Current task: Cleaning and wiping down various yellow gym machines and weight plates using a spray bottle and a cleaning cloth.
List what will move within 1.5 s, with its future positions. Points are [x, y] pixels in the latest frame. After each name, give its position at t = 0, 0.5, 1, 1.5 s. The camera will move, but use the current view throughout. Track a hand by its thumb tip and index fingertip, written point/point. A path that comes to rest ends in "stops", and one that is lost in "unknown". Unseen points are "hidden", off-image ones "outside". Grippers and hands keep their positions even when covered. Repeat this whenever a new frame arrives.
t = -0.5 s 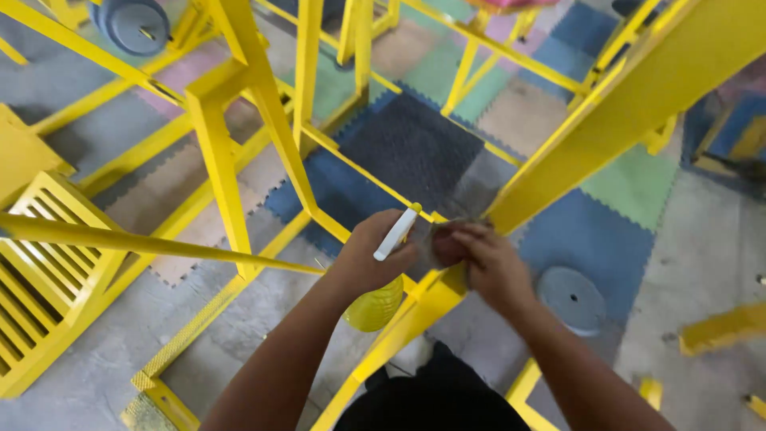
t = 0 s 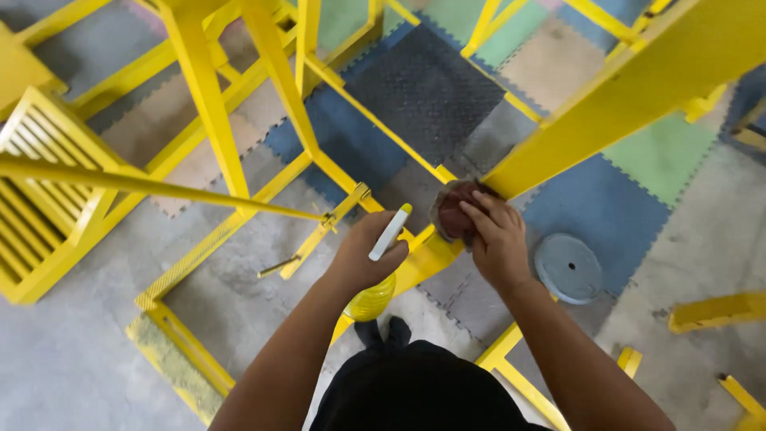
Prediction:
yellow spray bottle with white trigger head: [378, 269] [397, 277] [385, 288] [389, 261]
dark reddish-brown cleaning cloth: [460, 211] [459, 201] [446, 223] [651, 191]
left hand: [402, 246]/[403, 225] [419, 258]/[418, 234] [407, 263]/[408, 243] [429, 248]/[447, 209]
right hand: [471, 234]/[461, 209] [470, 229]/[457, 205] [457, 246]/[444, 223] [636, 252]/[624, 222]

